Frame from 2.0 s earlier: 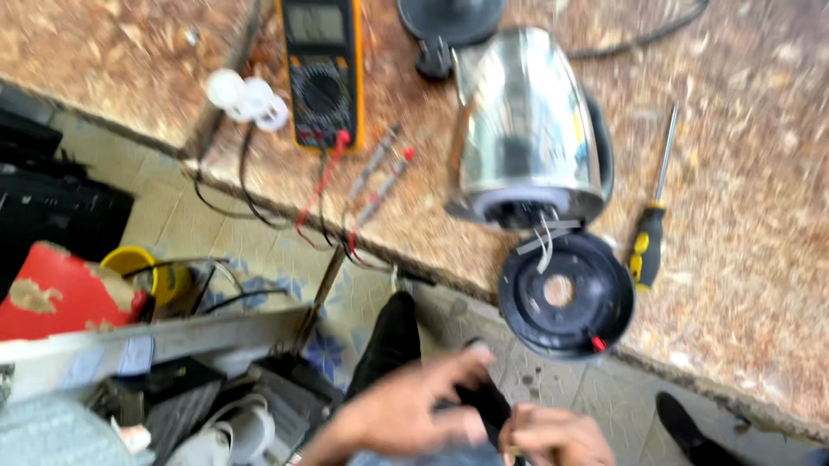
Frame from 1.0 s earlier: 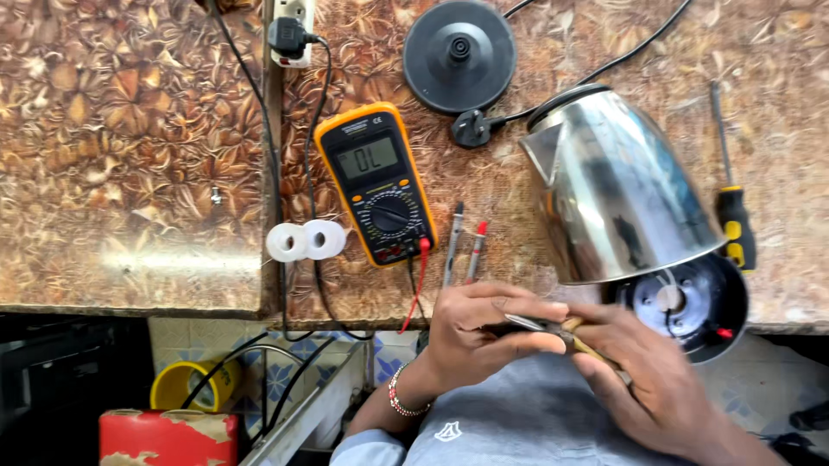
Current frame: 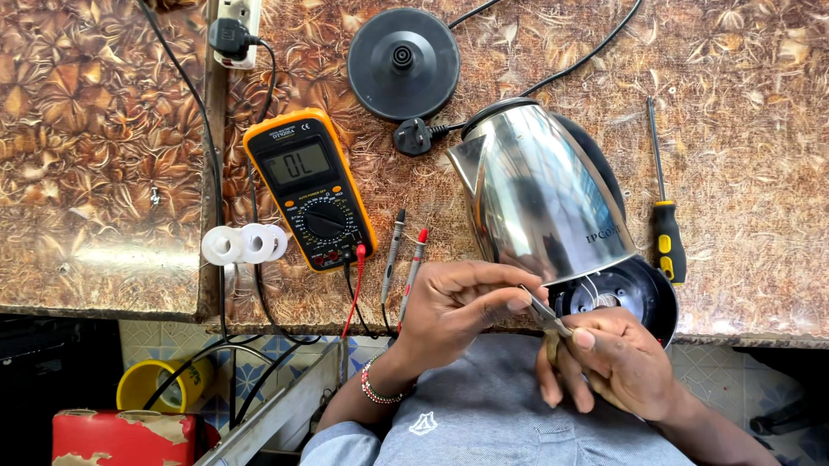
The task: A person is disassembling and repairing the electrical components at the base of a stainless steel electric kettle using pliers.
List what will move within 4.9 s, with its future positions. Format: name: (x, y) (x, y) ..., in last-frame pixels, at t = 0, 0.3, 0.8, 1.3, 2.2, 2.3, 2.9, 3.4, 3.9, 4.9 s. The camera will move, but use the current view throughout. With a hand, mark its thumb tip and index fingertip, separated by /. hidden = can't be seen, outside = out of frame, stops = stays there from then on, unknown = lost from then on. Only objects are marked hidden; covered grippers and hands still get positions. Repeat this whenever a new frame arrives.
stainless steel electric kettle: (544, 194) (544, 194) (544, 194) (544, 194) (545, 203) (554, 212) (535, 204) (534, 201) (542, 220) (565, 229)
yellow-handled needle-nose pliers: (557, 328) (555, 322) (551, 327) (600, 337) (690, 179) (691, 157) (605, 112) (803, 81) (663, 265) (665, 259)
left hand: (528, 300)/(539, 285) (524, 287)/(536, 279) (520, 279)/(536, 287) (511, 280)/(528, 282) (529, 305)/(500, 185) (527, 314)/(480, 181) (509, 332)/(497, 172) (537, 246)/(530, 147) (546, 251)/(545, 160) (573, 260)/(565, 169)
right hand: (573, 335)/(558, 378) (571, 329)/(559, 377) (540, 348)/(541, 397) (578, 341)/(595, 396) (654, 172)/(651, 164) (649, 155)/(675, 197) (588, 131)/(657, 185) (791, 120)/(739, 172) (671, 284)/(726, 282) (634, 273)/(740, 283)

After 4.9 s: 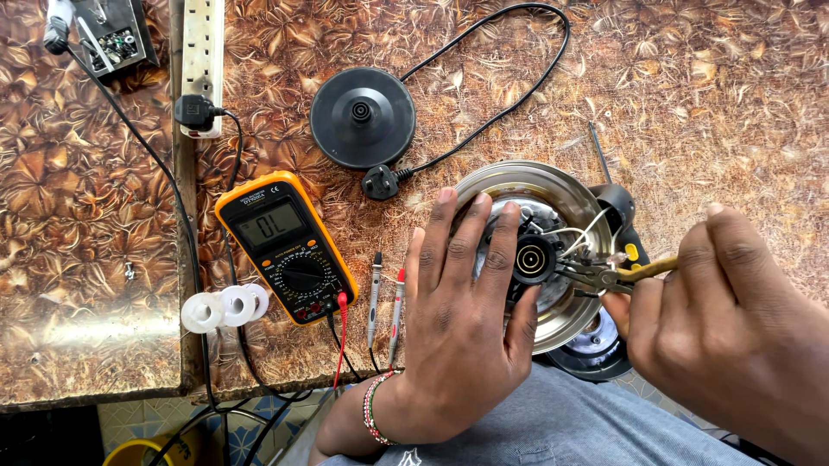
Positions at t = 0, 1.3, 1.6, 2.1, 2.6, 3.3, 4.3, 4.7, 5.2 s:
stainless steel electric kettle: (528, 256) (502, 249) (502, 255) (514, 259) (521, 263) (532, 258) (530, 256) (528, 257) (518, 253)
yellow-handled needle-nose pliers: (618, 276) (599, 233) (629, 251) (620, 258) (618, 261) (615, 265) (617, 260) (610, 250) (619, 256)
left hand: (535, 289)/(513, 208) (504, 263)/(495, 186) (509, 273)/(481, 194) (529, 276)/(494, 205) (542, 285)/(499, 224) (548, 282)/(509, 223) (542, 282)/(508, 223) (535, 281)/(511, 214) (515, 277)/(506, 203)
right hand: (593, 292)/(684, 289) (587, 220)/(678, 235) (607, 261)/(703, 281) (592, 266)/(689, 314) (601, 274)/(688, 303) (607, 269)/(672, 325) (584, 273)/(686, 316) (591, 277)/(697, 285) (621, 277)/(642, 206)

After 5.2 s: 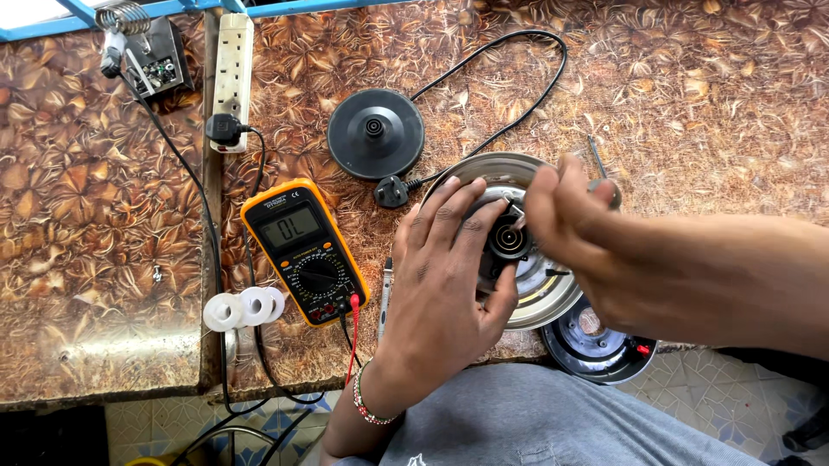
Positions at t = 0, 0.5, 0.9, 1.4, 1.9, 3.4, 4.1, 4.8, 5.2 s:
left hand: (512, 269)/(502, 201) (516, 267)/(502, 204) (522, 272)/(498, 212) (529, 276)/(501, 220) (534, 279)/(506, 222) (508, 263)/(489, 196) (525, 267)/(497, 204) (530, 270)/(508, 203) (528, 268)/(504, 205)
right hand: (610, 269)/(626, 203) (598, 281)/(692, 279) (601, 270)/(693, 294) (584, 271)/(671, 309) (587, 274)/(671, 311) (585, 271)/(674, 275) (574, 274)/(671, 293) (584, 270)/(670, 271) (582, 268)/(672, 289)

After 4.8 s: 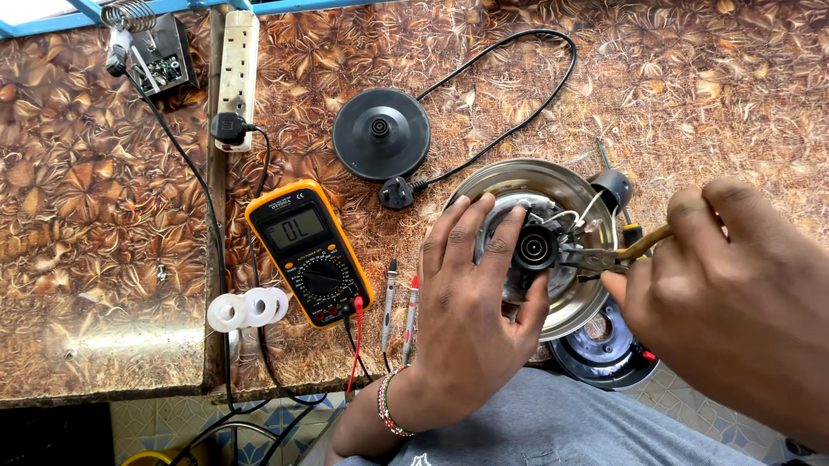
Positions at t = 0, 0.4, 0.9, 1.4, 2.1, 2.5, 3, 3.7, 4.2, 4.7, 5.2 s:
stainless steel electric kettle: (532, 249) (530, 249) (534, 247) (536, 249) (534, 251) (513, 241) (518, 217) (499, 213) (505, 215) (537, 221) (542, 223)
yellow-handled needle-nose pliers: (619, 259) (618, 260) (619, 258) (622, 262) (616, 265) (643, 254) (634, 217) (624, 229) (629, 250) (625, 256) (624, 259)
left hand: (542, 274)/(521, 207) (540, 272)/(517, 208) (545, 272)/(522, 207) (547, 275)/(525, 209) (543, 278)/(526, 209) (511, 268)/(507, 199) (520, 269)/(534, 243) (548, 299)/(529, 290) (587, 293)/(567, 276) (588, 316)/(614, 270) (592, 314)/(617, 274)
right hand: (596, 275)/(686, 277) (595, 272)/(687, 296) (596, 270)/(685, 293) (592, 270)/(683, 303) (601, 285)/(686, 289) (627, 278)/(724, 287) (632, 247)/(616, 244) (624, 240)/(630, 254) (643, 264)/(674, 280) (630, 269)/(684, 299) (630, 278)/(681, 300)

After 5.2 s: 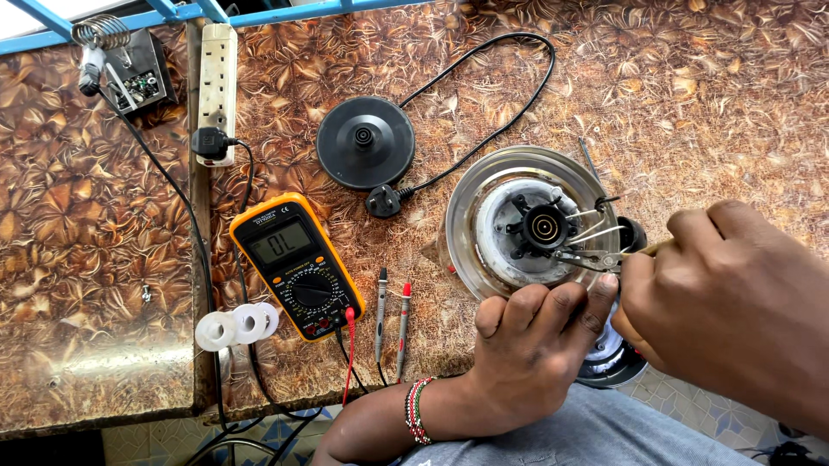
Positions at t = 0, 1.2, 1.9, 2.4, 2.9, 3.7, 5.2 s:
yellow-handled needle-nose pliers: (617, 263) (624, 265) (622, 264) (600, 255) (631, 269) (626, 275) (624, 271)
right hand: (623, 282)/(675, 302) (659, 258)/(695, 298) (669, 255)/(693, 295) (661, 269)/(689, 247) (642, 274)/(690, 305) (622, 290)/(679, 315) (623, 293)/(676, 312)

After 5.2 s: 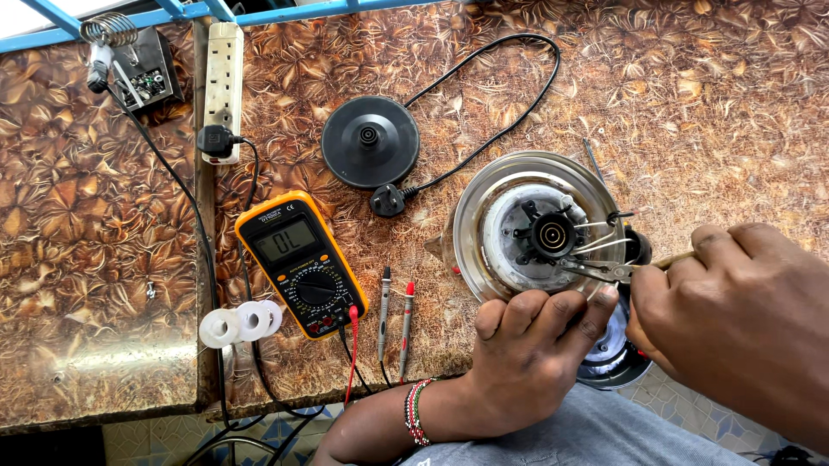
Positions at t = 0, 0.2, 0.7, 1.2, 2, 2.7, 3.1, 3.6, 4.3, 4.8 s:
yellow-handled needle-nose pliers: (626, 273) (623, 273) (598, 266) (633, 268) (623, 271) (620, 260) (614, 268) (615, 266) (620, 274) (616, 276)
left hand: (595, 321)/(615, 292) (591, 318)/(613, 292) (591, 316)/(605, 302) (593, 318)/(609, 291) (596, 317)/(607, 286) (589, 312)/(602, 284) (587, 313)/(603, 286) (587, 311)/(602, 286) (587, 310)/(603, 287) (587, 307)/(592, 310)
right hand: (625, 295)/(677, 314) (619, 291)/(673, 313) (629, 291)/(678, 265) (640, 255)/(695, 297) (622, 286)/(677, 313) (609, 266)/(675, 291) (609, 277)/(668, 308) (611, 279)/(665, 309) (608, 298)/(669, 330) (622, 308)/(661, 335)

